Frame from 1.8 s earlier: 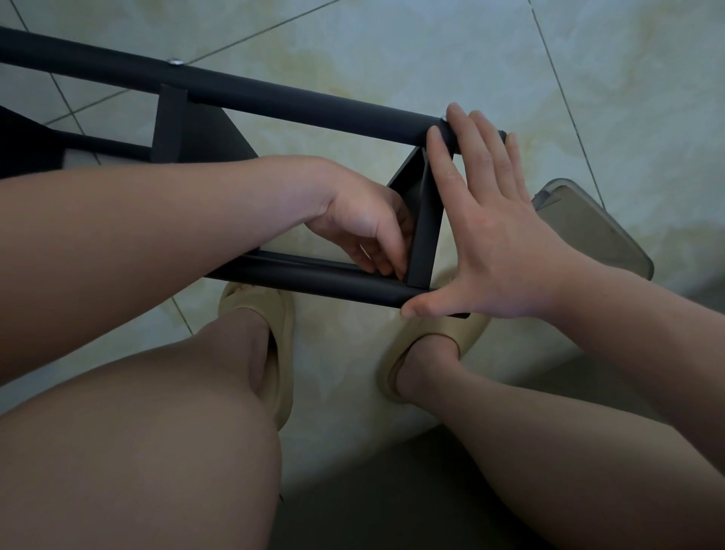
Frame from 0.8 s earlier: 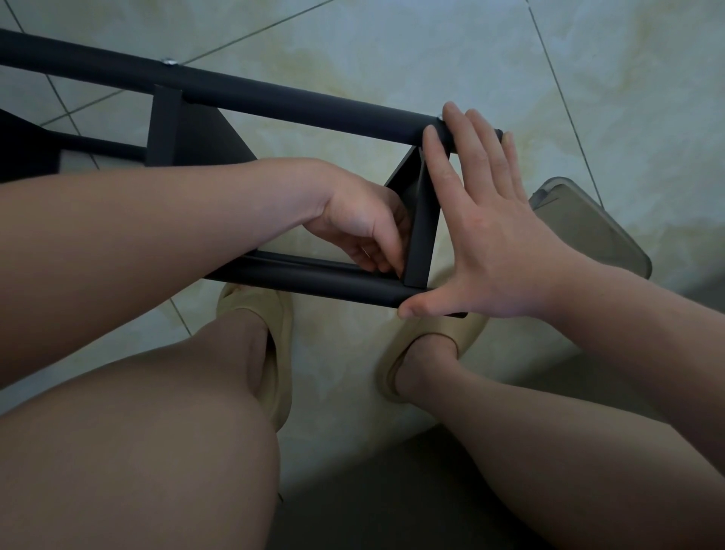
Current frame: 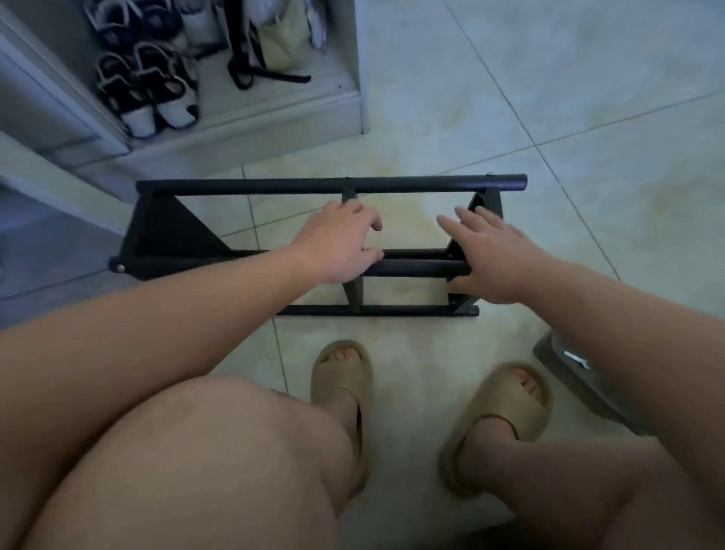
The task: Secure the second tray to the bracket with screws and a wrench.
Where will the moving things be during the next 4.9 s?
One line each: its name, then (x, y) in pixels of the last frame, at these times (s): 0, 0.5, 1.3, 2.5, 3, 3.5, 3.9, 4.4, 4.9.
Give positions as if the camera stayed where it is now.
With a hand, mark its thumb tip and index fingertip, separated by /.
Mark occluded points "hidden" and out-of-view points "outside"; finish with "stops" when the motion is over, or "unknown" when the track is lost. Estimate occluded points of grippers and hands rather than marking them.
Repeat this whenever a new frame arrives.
black metal shelf rack: (353, 270) (361, 253) (322, 238) (313, 240) stops
small silver wrench: (577, 359) (577, 359) (577, 359) hidden hidden (664, 234) (656, 222) (478, 262) (466, 256)
left hand: (381, 252)/(376, 229) (295, 273)/(286, 270) (363, 248)/(352, 208) (566, 325)/(561, 327) (570, 320)/(557, 325) (533, 279)/(520, 285) (470, 302)/(472, 310) (470, 281)/(488, 268) (452, 245)/(462, 253)
right hand: (447, 282)/(440, 211) (383, 356)/(376, 279) (466, 305)/(458, 224) (582, 360)/(579, 349) (586, 351)/(580, 343) (665, 239)/(687, 236) (628, 244)/(649, 241) (508, 272)/(527, 276) (486, 270)/(488, 280)

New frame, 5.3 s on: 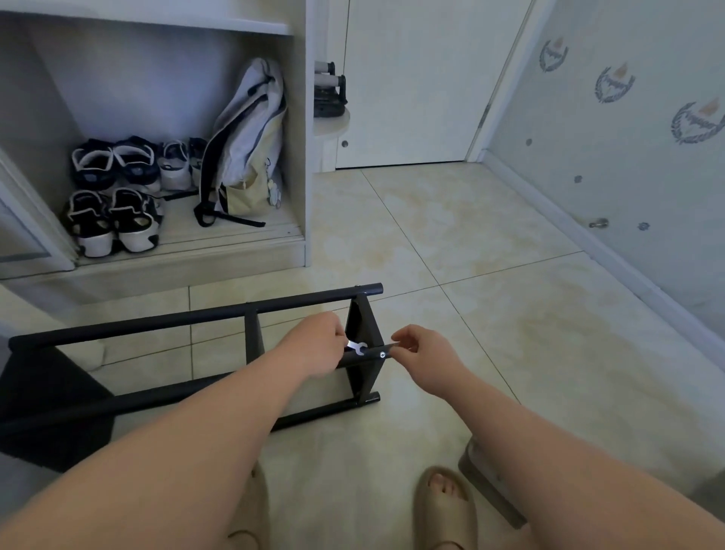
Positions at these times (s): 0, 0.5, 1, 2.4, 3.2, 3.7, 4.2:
black metal shelf rack: (249, 354) (250, 359) (269, 379) (281, 394) (276, 400) (282, 395) (282, 397)
small silver wrench: (352, 345) (334, 359) (346, 434) (359, 497) (389, 506) (388, 502) (385, 511)
left hand: (337, 337)/(340, 347) (319, 352)/(321, 360) (329, 425)/(329, 424) (353, 483)/(347, 494) (391, 502)/(390, 506) (388, 491)/(386, 494) (385, 499)/(385, 505)
right hand: (392, 347)/(390, 339) (395, 359)/(392, 341) (405, 452)/(424, 449) outside/(414, 453) outside/(425, 453) stops

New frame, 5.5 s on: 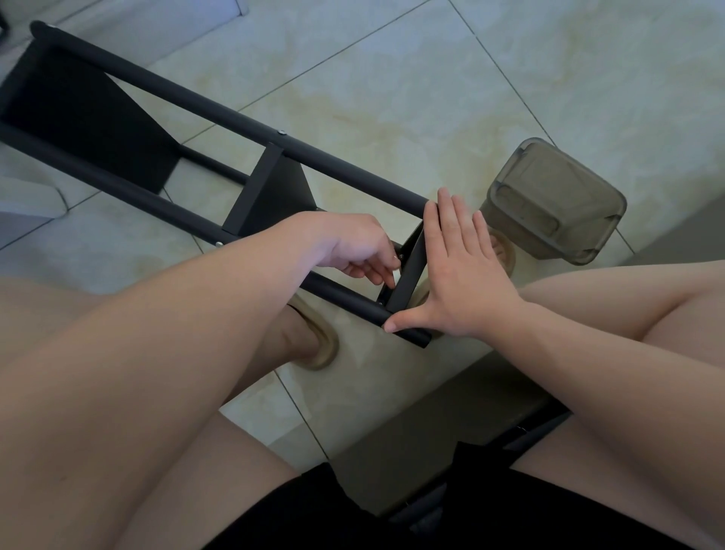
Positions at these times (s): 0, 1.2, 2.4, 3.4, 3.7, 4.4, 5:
small silver wrench: (397, 273) (382, 288) (395, 267) (399, 263) (399, 264) (394, 271) (385, 277)
left hand: (393, 264)/(392, 273) (369, 280)/(374, 291) (396, 254)/(394, 260) (397, 249)/(398, 257) (402, 251)/(401, 257) (392, 259)/(393, 267) (377, 262)/(379, 273)

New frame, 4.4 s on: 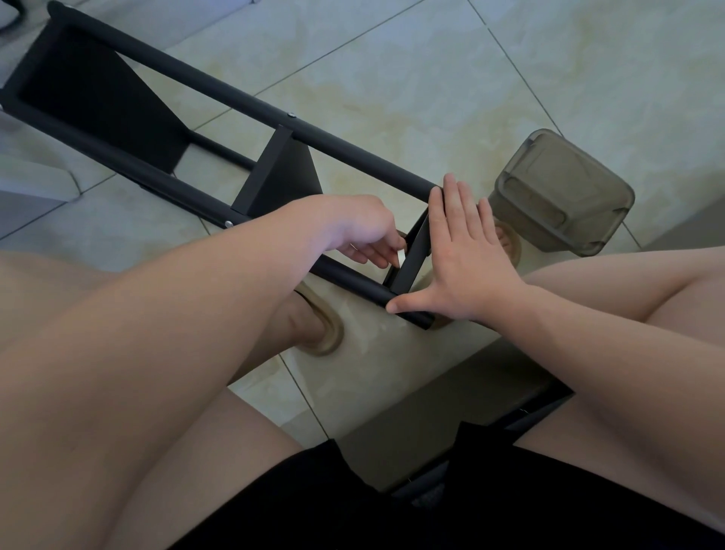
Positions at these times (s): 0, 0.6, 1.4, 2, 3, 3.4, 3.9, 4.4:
small silver wrench: (401, 255) (392, 261) (385, 275) (399, 253) (399, 251) (400, 254) (398, 254) (391, 259)
left hand: (400, 243)/(401, 251) (385, 247)/(387, 257) (371, 269)/(372, 276) (394, 244)/(396, 248) (397, 242)/(399, 245) (400, 241)/(401, 247) (395, 242)/(396, 249) (383, 244)/(386, 253)

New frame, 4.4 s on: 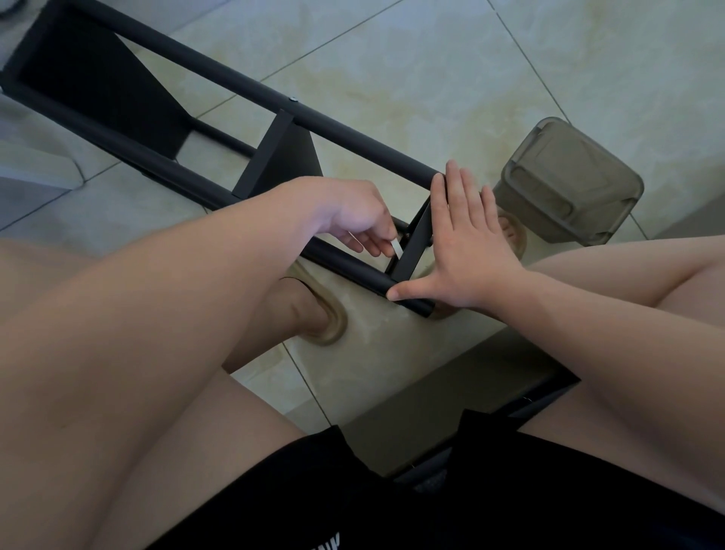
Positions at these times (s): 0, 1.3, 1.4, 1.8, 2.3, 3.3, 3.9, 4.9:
black metal shelf rack: (280, 159) (279, 162) (279, 163) (279, 164) (279, 163) (277, 161) (278, 160) (278, 194)
small silver wrench: (397, 247) (406, 236) (406, 237) (410, 219) (407, 231) (397, 245) (388, 255) (393, 117)
left hand: (389, 232)/(391, 241) (406, 229)/(407, 234) (407, 229)/(407, 232) (407, 212)/(413, 213) (405, 216)/(408, 225) (392, 233)/(394, 242) (377, 245)/(379, 257) (360, 115)/(363, 128)
right hand: (381, 292)/(438, 173) (381, 291)/(438, 170) (382, 292)/(438, 172) (382, 291)/(437, 172) (383, 291)/(439, 172) (382, 291)/(436, 172) (380, 290)/(437, 172) (417, 219)/(433, 171)

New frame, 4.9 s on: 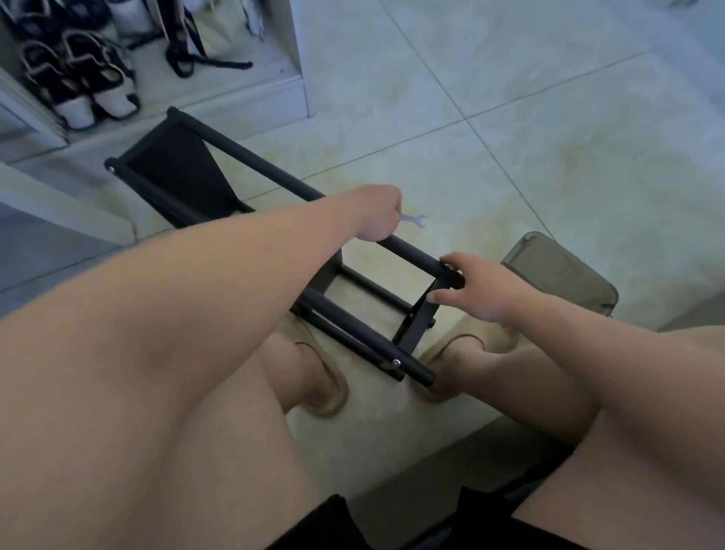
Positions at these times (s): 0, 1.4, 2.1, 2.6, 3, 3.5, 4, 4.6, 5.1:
black metal shelf rack: (312, 266) (271, 197) (271, 192) (273, 193) (277, 200) (281, 213) stops
small silver wrench: (410, 219) (352, 220) (339, 237) (350, 229) (365, 241) (373, 257) (375, 245) (376, 252) (375, 251)
left hand: (385, 215)/(386, 224) (332, 226)/(339, 222) (322, 230)/(323, 235) (343, 225)/(347, 227) (358, 239)/(359, 238) (369, 252)/(370, 251) (374, 241)/(377, 244) stops
right hand: (424, 298)/(439, 261) (397, 231)/(408, 219) (381, 253)/(387, 224) (371, 245)/(361, 186) (372, 254)/(367, 197) (371, 278)/(375, 221) stops

